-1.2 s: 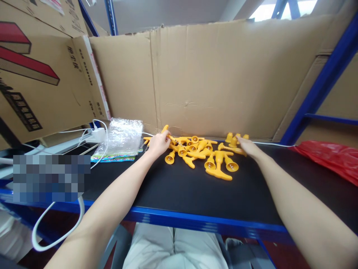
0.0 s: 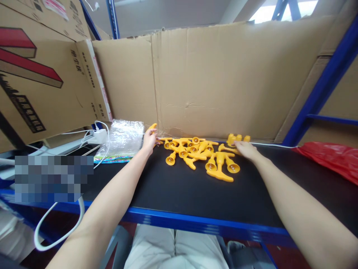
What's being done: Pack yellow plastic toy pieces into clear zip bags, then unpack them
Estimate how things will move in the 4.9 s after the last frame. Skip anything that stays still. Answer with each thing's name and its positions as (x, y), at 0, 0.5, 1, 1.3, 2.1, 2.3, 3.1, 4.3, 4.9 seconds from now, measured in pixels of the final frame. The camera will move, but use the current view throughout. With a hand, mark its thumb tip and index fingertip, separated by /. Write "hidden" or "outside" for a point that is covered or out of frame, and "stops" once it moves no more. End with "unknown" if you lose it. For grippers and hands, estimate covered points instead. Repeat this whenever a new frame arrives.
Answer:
yellow corkscrew T-handle: (153, 128) (153, 138) (152, 140) (152, 140) (152, 140) (152, 140) hidden hidden hidden
yellow corkscrew T-handle: (222, 147) (222, 147) (222, 147) (194, 136) (181, 143) (181, 143) (173, 138) (154, 139) (155, 138)
yellow bell-shaped corkscrew sleeve: (235, 151) (233, 150) (233, 146) (208, 137) (195, 144) (195, 145) (204, 142) (208, 144) (236, 132)
left hand: (155, 135)/(157, 129) (159, 147)/(159, 143) (163, 137)/(163, 132) (184, 143)/(185, 128) (183, 147)/(184, 140) (182, 148)/(183, 140) (174, 142)/(175, 137) (154, 145)/(154, 143) (153, 141)/(153, 139)
right hand: (234, 141)/(231, 146) (231, 147)/(233, 150) (232, 146)/(232, 144) (209, 139)/(208, 137) (197, 147)/(197, 143) (196, 147)/(198, 147) (205, 144)/(202, 139) (206, 147)/(205, 142) (232, 132)/(235, 131)

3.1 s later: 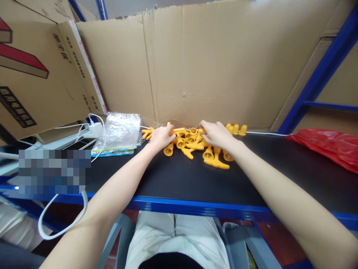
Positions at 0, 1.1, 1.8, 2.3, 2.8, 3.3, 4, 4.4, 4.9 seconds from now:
yellow corkscrew T-handle: (170, 129) (152, 132) (152, 130) (155, 131) (155, 131) (152, 130) stops
yellow bell-shaped corkscrew sleeve: (201, 132) (205, 134) (233, 121) (250, 134) (236, 131) stops
yellow corkscrew T-handle: (224, 144) (224, 144) (224, 144) (224, 144) (224, 144) (224, 144) (222, 140) (220, 140) (204, 125)
yellow bell-shaped corkscrew sleeve: (228, 156) (228, 156) (228, 156) (228, 156) (228, 156) (228, 156) (229, 149) (229, 150) (216, 131)
left hand: (172, 133)/(173, 129) (152, 137)/(151, 135) (151, 133)/(150, 131) (156, 132)/(157, 131) (156, 132)/(158, 132) (163, 133)/(165, 133) (203, 162)/(208, 151) (204, 161)/(208, 155) (201, 153)/(209, 141)
right hand: (203, 134)/(200, 130) (203, 137)/(203, 132) (229, 122)/(232, 120) (247, 139)/(249, 140) (238, 140)/(238, 139) (223, 140)/(228, 144) (221, 141)/(219, 141) (218, 143)/(221, 142) (210, 130)/(211, 129)

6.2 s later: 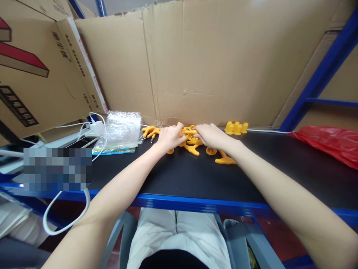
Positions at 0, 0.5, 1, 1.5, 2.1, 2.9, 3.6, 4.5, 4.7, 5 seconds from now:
yellow corkscrew T-handle: (181, 130) (179, 130) (180, 130) (180, 131) (179, 131) (175, 130) (168, 125) (151, 120) (151, 121) (149, 123)
yellow bell-shaped corkscrew sleeve: (194, 132) (193, 131) (194, 130) (196, 128) (201, 127) (228, 129) (245, 131) stops
left hand: (183, 135)/(183, 130) (181, 135)/(181, 128) (182, 134)/(181, 129) (184, 134)/(181, 128) (180, 134)/(179, 129) (176, 133)/(174, 129) (171, 131)/(173, 130) (154, 131)/(157, 125) (154, 133)/(156, 127) (154, 136)/(154, 128)
right hand: (195, 135)/(197, 134) (196, 134)/(196, 132) (196, 132)/(196, 129) (201, 129)/(198, 127) (202, 129)/(199, 126) unknown

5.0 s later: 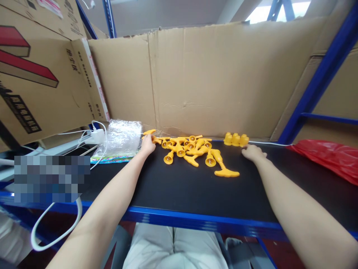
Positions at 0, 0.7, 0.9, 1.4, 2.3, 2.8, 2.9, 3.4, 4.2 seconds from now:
yellow corkscrew T-handle: (227, 173) (227, 173) (232, 171) (213, 159) (178, 139) (179, 139) (179, 139) (179, 141) (166, 136)
yellow bell-shaped corkscrew sleeve: (217, 155) (218, 158) (219, 158) (212, 127) (191, 143) (192, 144) (192, 144) (193, 142) (218, 135)
left hand: (153, 145)/(154, 137) (154, 146)/(154, 140) (156, 146)/(156, 140) (180, 141)/(183, 131) (180, 144)/(181, 138) (181, 145)/(182, 139) (182, 145)/(182, 139) (181, 145)/(181, 139) (166, 139)/(167, 138)
right hand: (242, 151)/(242, 148) (209, 153)/(220, 158) (210, 155)/(220, 158) (209, 131)/(215, 124) (193, 145)/(192, 141) (195, 145)/(196, 144) (196, 144)/(197, 142) (197, 144)/(197, 141) (217, 136)/(218, 133)

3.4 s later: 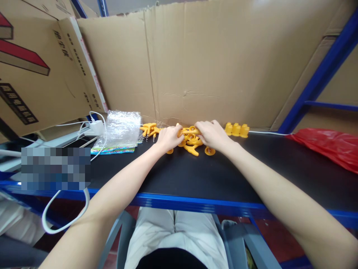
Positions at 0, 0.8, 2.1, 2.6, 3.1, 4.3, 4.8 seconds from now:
yellow corkscrew T-handle: (179, 131) (166, 127) (152, 115) (152, 114) (154, 114) (154, 114) (150, 122)
yellow bell-shaped corkscrew sleeve: (194, 131) (219, 124) (247, 133) (250, 133) (245, 131) stops
left hand: (181, 135)/(181, 129) (166, 130)/(166, 128) (163, 128)/(157, 113) (162, 129)/(157, 114) (162, 129)/(159, 114) (162, 130)/(159, 116) (155, 134)/(154, 124)
right hand: (198, 134)/(197, 131) (217, 126)/(218, 123) (244, 139)/(248, 138) (246, 138)/(249, 138) (240, 138)/(241, 139) (229, 138)/(230, 137) (223, 137)/(223, 136)

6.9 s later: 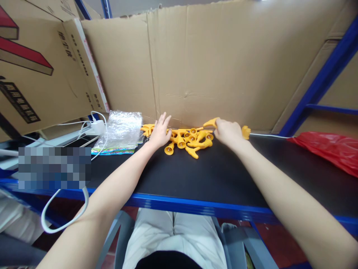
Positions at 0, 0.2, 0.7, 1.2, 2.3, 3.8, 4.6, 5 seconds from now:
yellow corkscrew T-handle: (210, 123) (190, 127) (182, 131) (180, 131) (180, 133) (150, 120) (151, 124) (152, 125)
yellow bell-shaped corkscrew sleeve: (205, 136) (200, 128) (194, 134) (193, 133) (194, 134) (224, 135) (222, 131) (222, 131)
left hand: (170, 130)/(171, 117) (185, 136)/(188, 121) (182, 137)/(184, 129) (181, 137)/(182, 128) (181, 137)/(181, 130) (153, 127)/(156, 124) (155, 132)/(156, 126) (155, 134)/(154, 126)
right hand: (217, 129)/(215, 126) (204, 131)/(198, 129) (196, 136)/(198, 135) (197, 136)/(196, 134) (197, 137)/(196, 134) (222, 137)/(227, 135) (218, 139)/(217, 137) (217, 138)/(219, 140)

